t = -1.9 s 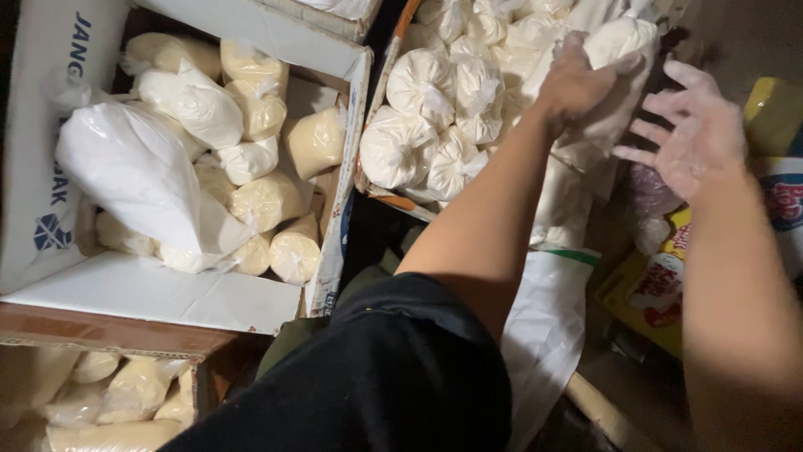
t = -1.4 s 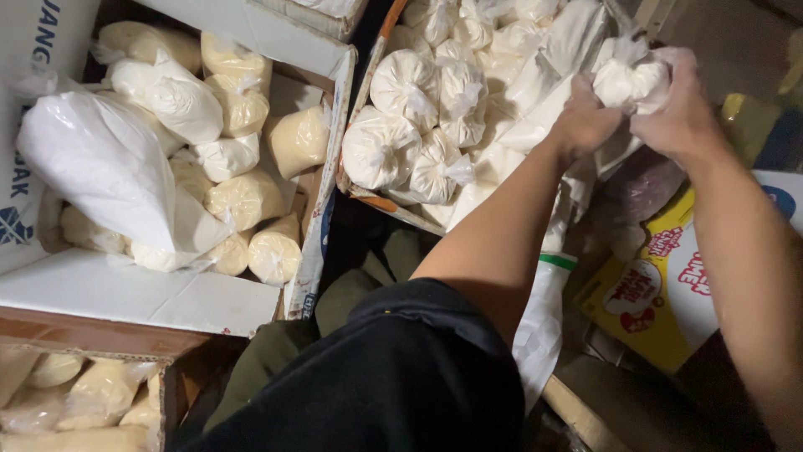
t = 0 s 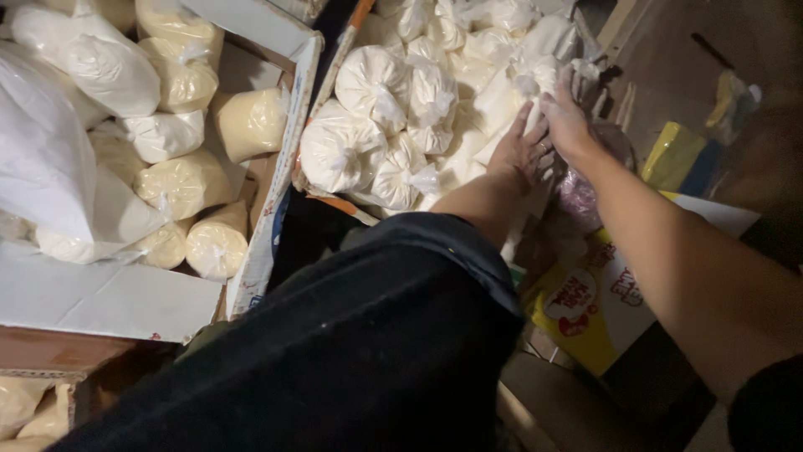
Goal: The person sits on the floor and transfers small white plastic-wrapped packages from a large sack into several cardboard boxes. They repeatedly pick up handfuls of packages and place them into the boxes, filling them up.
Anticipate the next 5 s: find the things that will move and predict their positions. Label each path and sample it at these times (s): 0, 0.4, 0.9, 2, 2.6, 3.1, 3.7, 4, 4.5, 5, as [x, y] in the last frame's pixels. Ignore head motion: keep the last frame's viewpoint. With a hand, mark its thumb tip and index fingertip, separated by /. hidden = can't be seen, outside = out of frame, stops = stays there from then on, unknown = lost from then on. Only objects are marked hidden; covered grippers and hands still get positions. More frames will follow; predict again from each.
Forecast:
plump cream powder bag: [95, 58] [95, 58] [95, 58] [95, 58] [74, 99] [60, 83] [78, 81] [10, 60] [110, 133] [418, 125]
small cream powder bag: [166, 133] [166, 133] [166, 133] hidden hidden hidden [158, 151] [61, 167] outside [280, 100]
left hand: [545, 177]/[555, 154] [530, 167]/[541, 146] [495, 102]/[506, 88] [152, 150]/[119, 167] [152, 164]/[133, 158] [145, 150]/[145, 146] [129, 147]/[103, 138] [41, 160]/[43, 161] outside [316, 153]/[305, 109]
right hand: [545, 99]/[569, 63] [524, 89]/[553, 59] [543, 71]/[548, 64] [134, 127]/[145, 88] [92, 136]/[77, 63] [66, 122]/[67, 49] [34, 86]/[65, 9] outside [56, 136]/[39, 100] [417, 117]/[393, 77]

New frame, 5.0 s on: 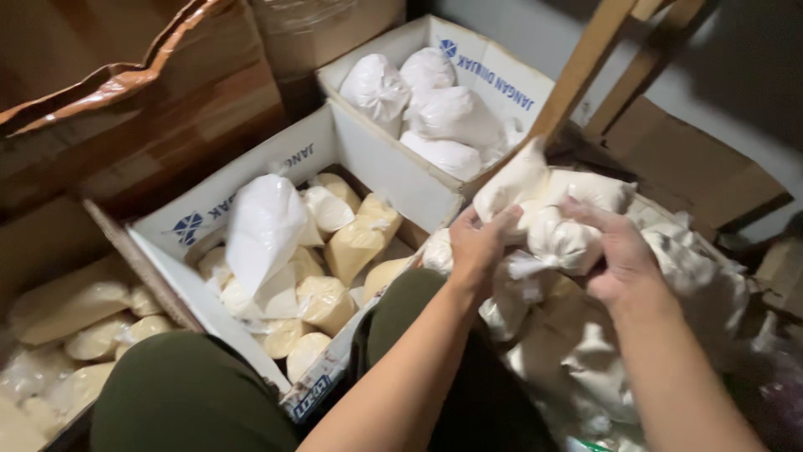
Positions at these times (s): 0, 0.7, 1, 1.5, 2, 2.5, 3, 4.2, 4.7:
plump cream powder bag: [567, 229] outside hidden hidden hidden hidden hidden hidden hidden
small cream powder bag: [512, 182] [672, 204] [658, 203] [700, 208] outside [720, 362] [704, 367] hidden hidden
left hand: [516, 209]/[513, 200] [668, 220]/[669, 216] [656, 215]/[657, 211] [693, 241]/[673, 223] [734, 339]/[722, 277] [646, 369]/[655, 324] [646, 369]/[636, 335] [347, 213]/[335, 216] [340, 221]/[326, 229]
right hand: [574, 201]/[562, 195] [782, 336]/outside [708, 347]/[718, 317] [755, 231]/[720, 231] [794, 320]/[791, 311] [706, 391]/[753, 348] [702, 406]/[719, 362] [352, 191]/[354, 184] [344, 204]/[343, 183]

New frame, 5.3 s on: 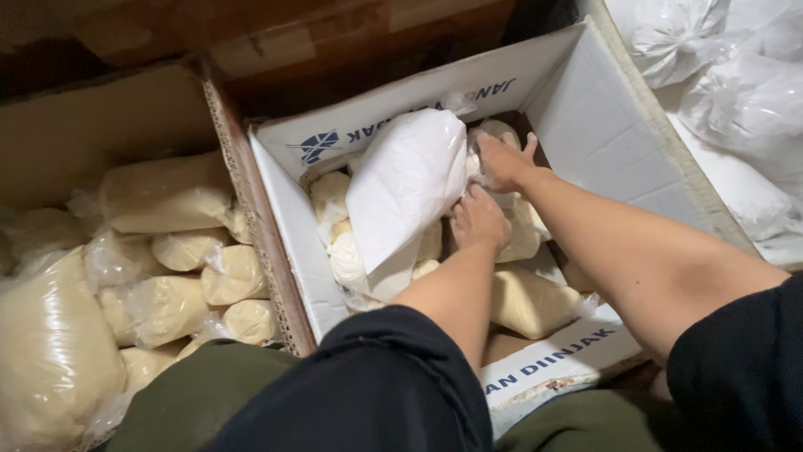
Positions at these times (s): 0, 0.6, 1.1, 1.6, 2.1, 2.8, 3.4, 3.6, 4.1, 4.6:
knotted cream powder bag: [474, 161] [494, 172] [511, 199] [553, 225] [763, 230] outside outside outside outside outside
smooth cream powder bag: hidden hidden hidden [488, 209] [658, 198] outside outside outside outside outside
left hand: [498, 215]/[475, 196] [481, 172]/[449, 132] [466, 183]/[459, 164] [473, 195]/[471, 182] [654, 153]/[604, 142] outside outside outside/[799, 246] outside outside
right hand: [473, 184]/[479, 141] [498, 192]/[498, 156] [519, 208]/[523, 177] [574, 228]/[574, 197] outside outside outside outside outside outside

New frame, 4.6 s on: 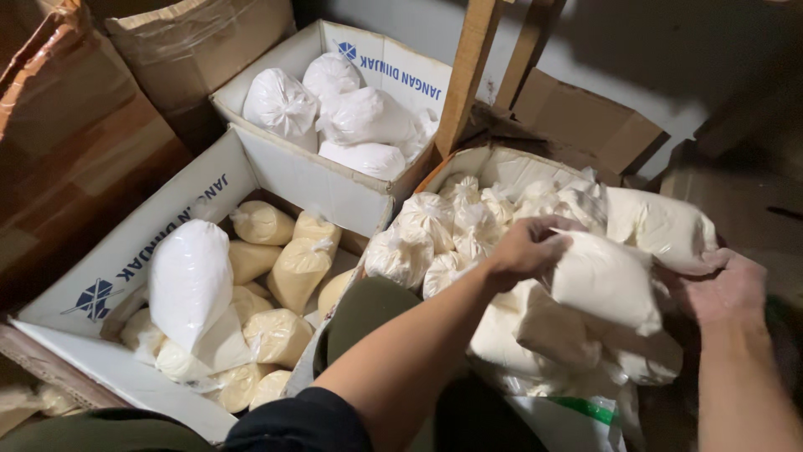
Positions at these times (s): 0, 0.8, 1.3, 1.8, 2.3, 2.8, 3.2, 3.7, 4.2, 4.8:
large bright white powder bag: [191, 279] [191, 279] [191, 279] [191, 279] [191, 279] [176, 272] [176, 275] [185, 270] [260, 163] [345, 86]
knotted cream powder bag: [655, 229] [611, 235] [612, 229] hidden hidden hidden hidden hidden hidden hidden
smooth cream powder bag: [605, 279] [608, 307] [608, 307] hidden hidden hidden hidden hidden hidden hidden
left hand: [570, 243]/[583, 239] [563, 255]/[555, 239] [440, 166]/[433, 154] [251, 169]/[244, 165] [177, 224]/[166, 223] [141, 313]/[136, 339] [140, 322]/[153, 339] [150, 320]/[180, 336] [230, 201]/[253, 229] [279, 86]/[257, 99]
right hand: [705, 256]/[695, 239] [655, 263]/[660, 249] [596, 174]/[605, 148] [314, 156]/[312, 136] [198, 230]/[197, 225] [172, 224]/[195, 218] [167, 244]/[187, 235] [162, 256]/[159, 246] [235, 142]/[234, 120] [381, 80]/[368, 68]

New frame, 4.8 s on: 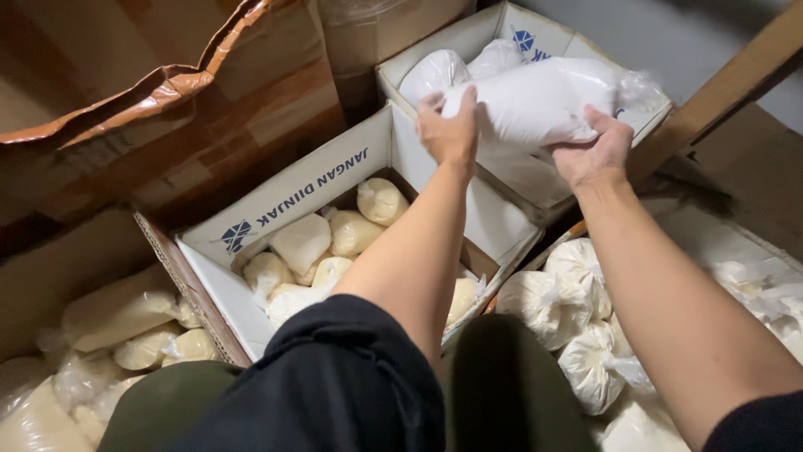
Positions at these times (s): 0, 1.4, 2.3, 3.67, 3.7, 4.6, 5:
large bright white powder bag: [540, 103] [517, 133] stops
pointed cream powder bag: [295, 305] [295, 318] [315, 294] [379, 281] [378, 281] [386, 252] [456, 225]
small knotted cream powder bag: [301, 242] [301, 242] [301, 242] [308, 243] [308, 243] [352, 232] [408, 220]
left hand: [473, 91]/[439, 96] [309, 316]/[289, 344] [265, 309]/[301, 318] [316, 261]/[288, 236] [316, 263]/[288, 236] [356, 256]/[342, 245] [421, 248]/[415, 232]
right hand: [590, 108]/[572, 87] [342, 287]/[337, 268] [306, 320]/[314, 274] [367, 272]/[400, 268] [367, 272]/[400, 269] [378, 243]/[392, 241] [438, 223]/[467, 207]

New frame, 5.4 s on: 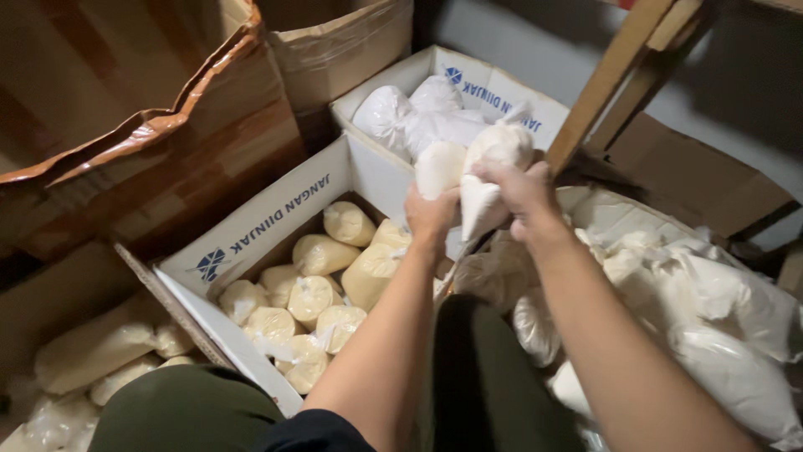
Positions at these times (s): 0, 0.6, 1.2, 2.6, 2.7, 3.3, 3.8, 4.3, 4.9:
pointed cream powder bag: [492, 169] outside outside hidden hidden [798, 259] [761, 254] [753, 252] [753, 244]
small knotted cream powder bag: [439, 169] [636, 195] [679, 226] [730, 204] [741, 207] [746, 288] [745, 289] [749, 292] [739, 288]
left hand: [462, 187]/[430, 178] [660, 220]/[632, 206] [696, 254]/[656, 236] [754, 258]/[705, 206] [764, 263]/[714, 206] outside outside/[792, 352] [801, 410]/[788, 353] [779, 405]/[790, 353]
right hand: [479, 165]/[511, 149] [790, 196]/outside outside [712, 217]/[747, 173] [717, 219]/[755, 174] [800, 265]/[779, 224] [768, 271]/[739, 233] [747, 253]/[733, 232] [707, 246]/[723, 230]

